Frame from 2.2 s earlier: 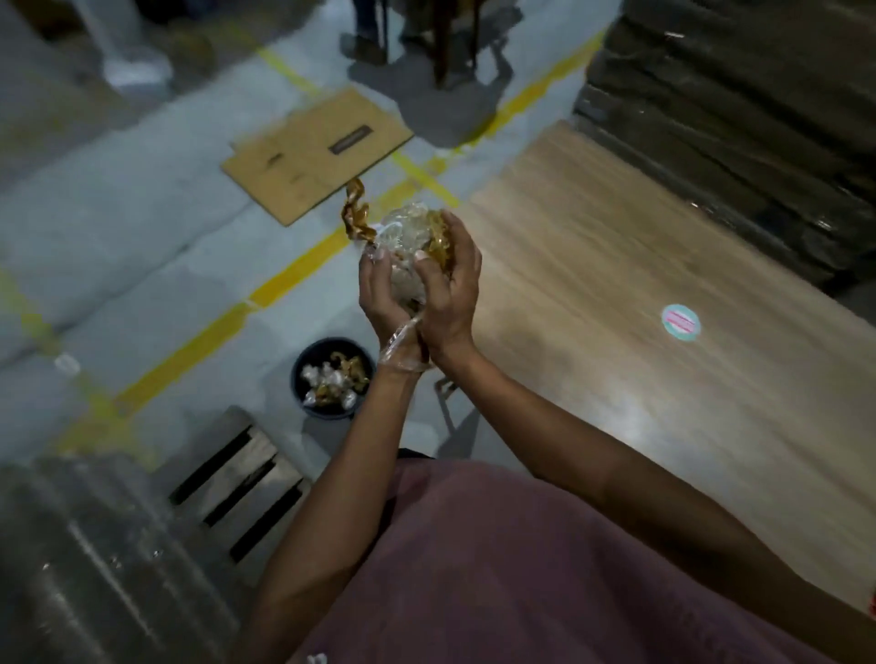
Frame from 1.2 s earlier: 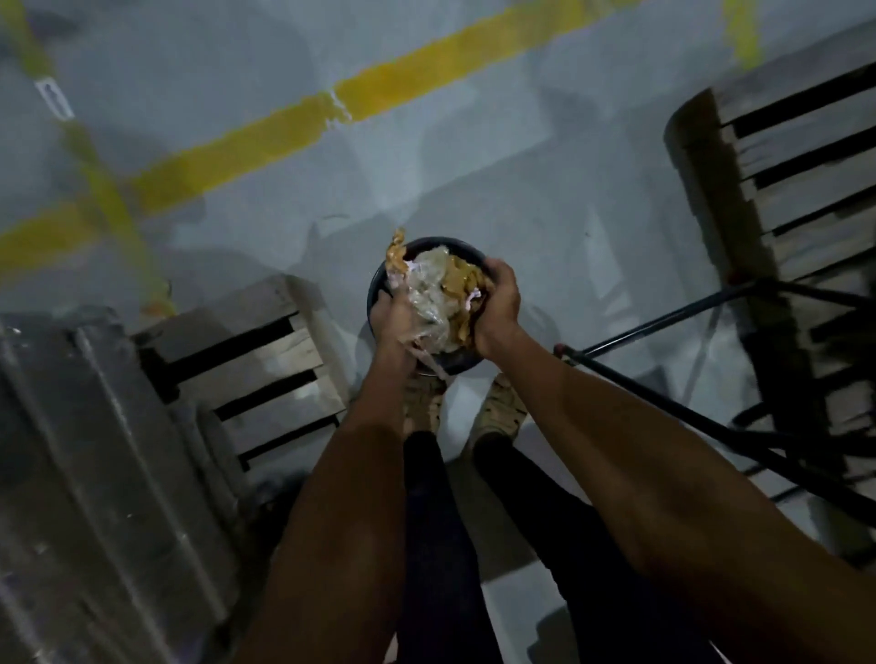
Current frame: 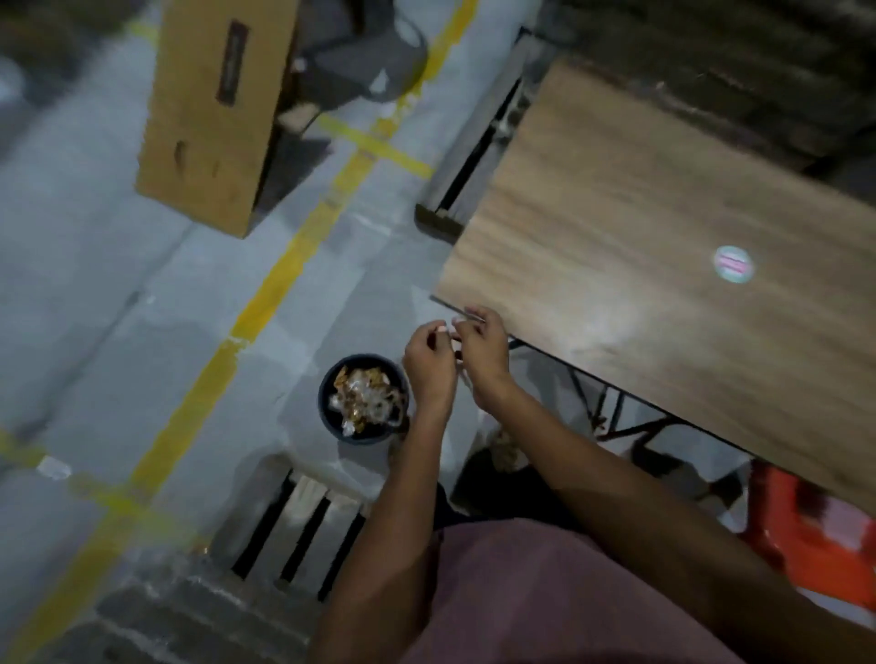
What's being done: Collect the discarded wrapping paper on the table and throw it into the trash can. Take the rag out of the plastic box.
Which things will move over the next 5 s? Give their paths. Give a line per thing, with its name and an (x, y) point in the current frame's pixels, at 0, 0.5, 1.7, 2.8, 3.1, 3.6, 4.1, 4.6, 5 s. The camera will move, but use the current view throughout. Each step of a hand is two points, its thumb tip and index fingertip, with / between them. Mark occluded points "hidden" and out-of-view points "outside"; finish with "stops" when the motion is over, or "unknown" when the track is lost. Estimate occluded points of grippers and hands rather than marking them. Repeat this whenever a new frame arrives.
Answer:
clear ribbed plastic lid: hidden (848, 500) (848, 500) (837, 479) (839, 478) (844, 474) (862, 495) (870, 521) (870, 521)
clear plastic box: hidden (849, 504) (849, 504) (857, 482) (863, 480) outside outside (868, 482) (863, 482)
folded gray-green rag: hidden hidden hidden hidden hidden hidden (864, 492) (864, 482) (837, 480)
left hand: (439, 331)/(446, 327) (649, 304)/(658, 299) outside (852, 455)/(842, 424) (861, 457)/(858, 421) outside/(871, 423) outside/(869, 428) (849, 447)/(842, 429) (840, 446)/(837, 430)
right hand: (460, 324)/(462, 310) (728, 330)/(737, 317) outside (852, 507)/(870, 545) (855, 506)/(870, 543) (845, 483)/outside (875, 507)/outside (870, 497)/(868, 488) (849, 505)/(843, 499)

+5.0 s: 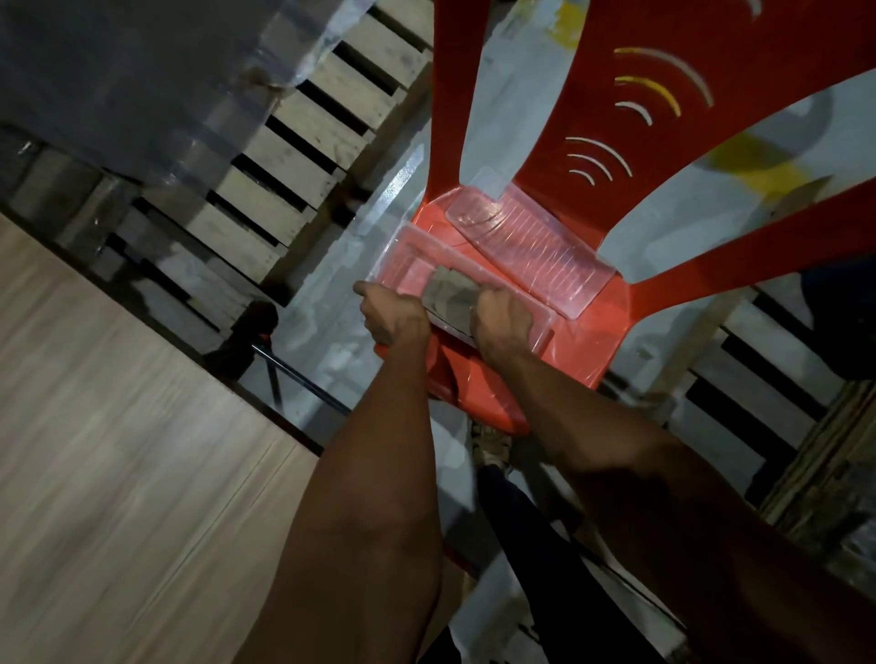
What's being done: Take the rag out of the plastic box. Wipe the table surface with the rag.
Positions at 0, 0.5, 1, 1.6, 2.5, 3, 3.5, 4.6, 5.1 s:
clear plastic box: (457, 294) (458, 292) (459, 284) (490, 260) stops
folded gray-green rag: (458, 301) (456, 300) (479, 301) outside outside outside (270, 619) (134, 448) (70, 399)
left hand: (398, 304)/(375, 293) (398, 301)/(371, 292) (414, 280)/(390, 280) outside/(58, 537) outside outside outside outside outside
right hand: (493, 309)/(488, 298) (472, 312)/(480, 304) (493, 309)/(496, 293) outside outside/(245, 657) outside/(165, 658) (210, 651)/(229, 553) (63, 476)/(88, 381) outside/(34, 334)

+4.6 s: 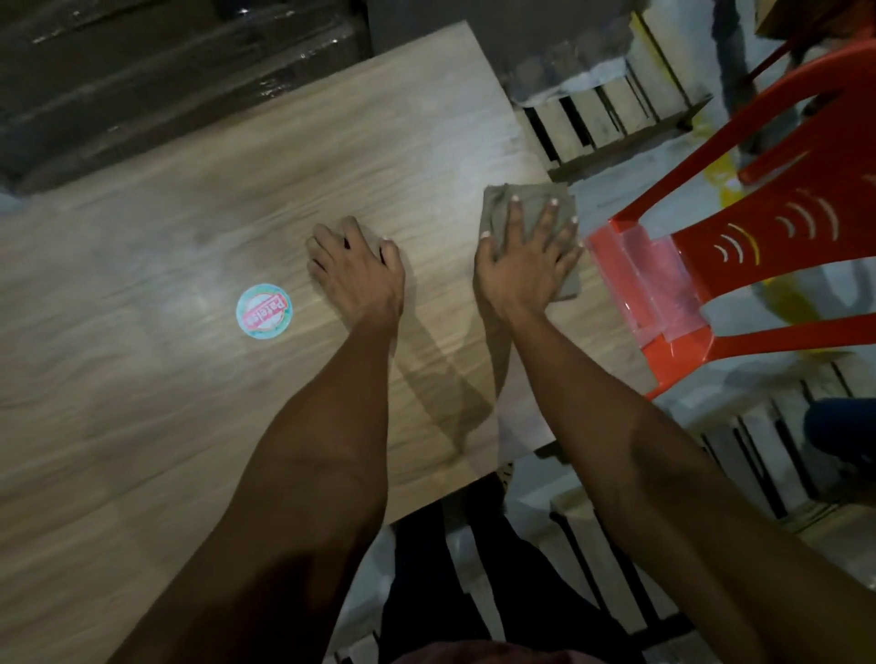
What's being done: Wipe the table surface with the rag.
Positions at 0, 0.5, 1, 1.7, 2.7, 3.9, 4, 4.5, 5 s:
folded gray-green rag: (530, 241) (512, 204) (484, 148) (406, 88) (423, 140) (359, 132) (332, 157) (341, 201) (355, 228)
left hand: (380, 245)/(347, 235) (382, 242)/(339, 222) (382, 242)/(336, 221) (382, 241)/(341, 222) (369, 251)/(348, 223) (290, 258)/(264, 238) (291, 259)/(265, 239) (286, 264)/(264, 239) (286, 266)/(266, 240)
right hand: (490, 236)/(522, 200) (472, 200)/(506, 167) (441, 145)/(476, 115) (372, 106)/(384, 65) (388, 147)/(424, 122) (327, 147)/(347, 110) (303, 178)/(315, 140) (314, 226)/(320, 183) (326, 253)/(334, 211)

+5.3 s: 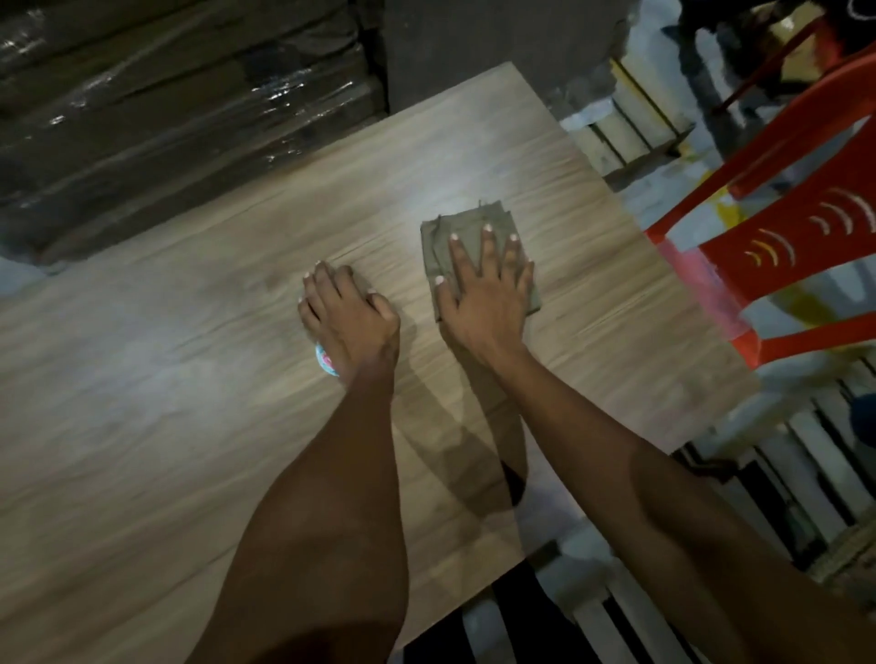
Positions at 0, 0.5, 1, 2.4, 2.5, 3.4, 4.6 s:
folded gray-green rag: (478, 263) (500, 327) (521, 383) (527, 446) (510, 448) (438, 439) (402, 353)
left hand: (371, 302)/(347, 279) (391, 328)/(363, 286) (449, 424)/(407, 393) (426, 445)/(403, 401) (401, 461)/(386, 420) (329, 465)/(275, 429) (329, 464)/(275, 428)
right hand: (444, 280)/(460, 238) (469, 348)/(483, 299) (494, 410)/(502, 359) (485, 464)/(513, 412) (476, 479)/(493, 422) (402, 471)/(422, 413) (368, 390)/(381, 333)

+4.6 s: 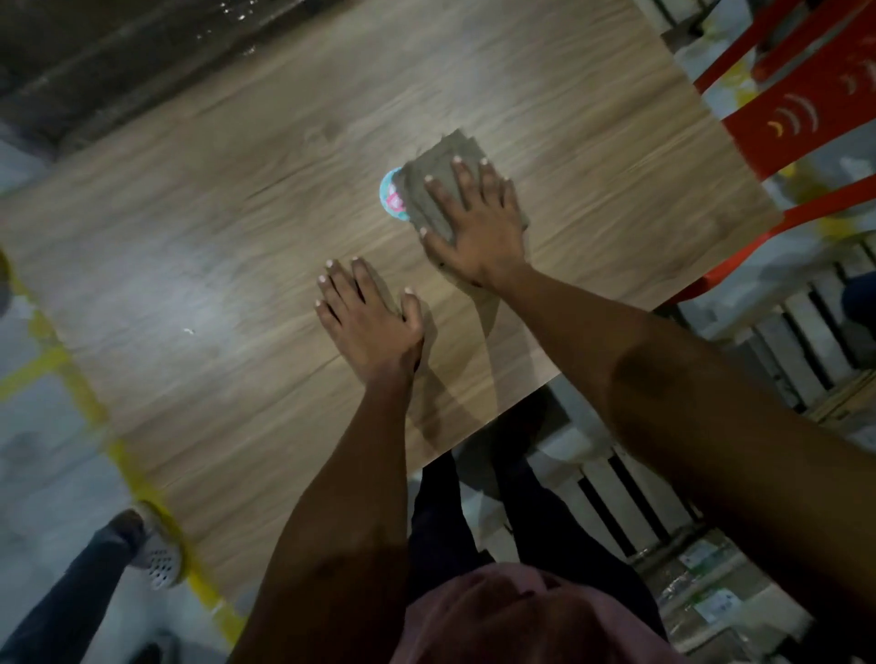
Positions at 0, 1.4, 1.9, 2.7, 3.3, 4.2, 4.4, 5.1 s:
folded gray-green rag: (460, 194) (414, 117) (393, 74) (325, 71) (311, 93) (311, 102) (295, 143) (232, 117)
left hand: (402, 294)/(351, 265) (344, 202)/(293, 193) (344, 203)/(296, 197) (342, 203)/(295, 195) (341, 206)/(299, 198) (359, 112)/(332, 80) (333, 148)/(290, 96) (275, 99)/(229, 74)
right hand: (430, 229)/(439, 177) (372, 142)/(393, 96) (350, 94)/(372, 50) (295, 107)/(302, 58) (289, 86)/(301, 50) (404, 180)/(410, 144) stops

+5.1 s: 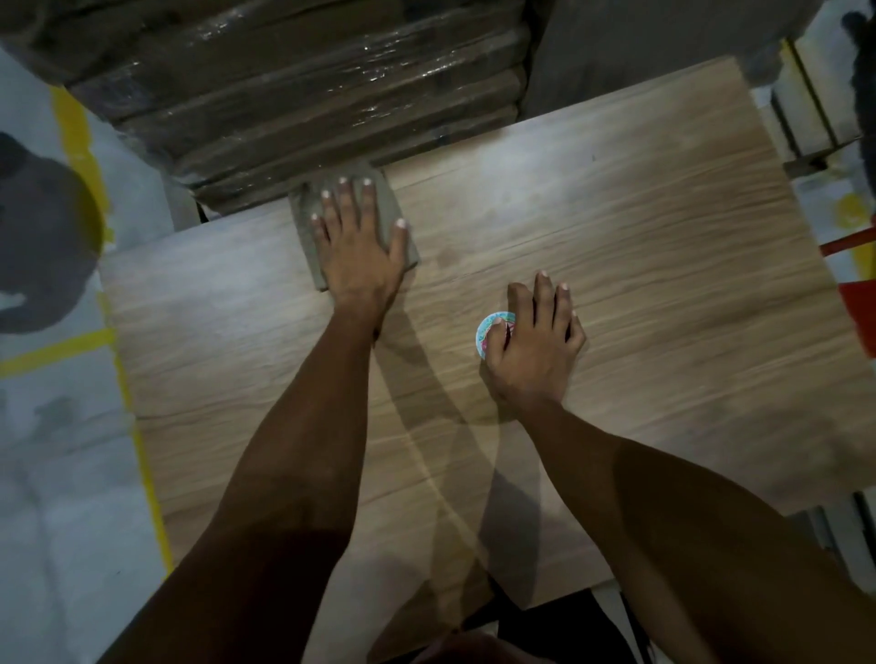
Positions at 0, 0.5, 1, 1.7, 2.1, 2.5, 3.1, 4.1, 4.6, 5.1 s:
folded gray-green rag: (352, 227) (352, 243) (365, 261) (372, 322) (416, 319) (392, 360) (426, 438) (415, 547) (453, 558) (457, 566)
left hand: (398, 221)/(360, 185) (396, 245)/(366, 205) (407, 265)/(380, 222) (412, 331)/(390, 286) (458, 333)/(442, 286) (439, 369)/(418, 322) (474, 452)/(454, 402) (463, 558)/(444, 509) (501, 572)/(481, 524) (509, 578)/(485, 529)
right hand: (503, 329)/(520, 292) (503, 330)/(520, 292) (502, 329)/(520, 292) (511, 336)/(518, 300) (517, 359)/(526, 322) (519, 361)/(523, 332) (543, 417)/(539, 382) (548, 412)/(554, 369) (549, 415)/(554, 372) (552, 420)/(554, 378)

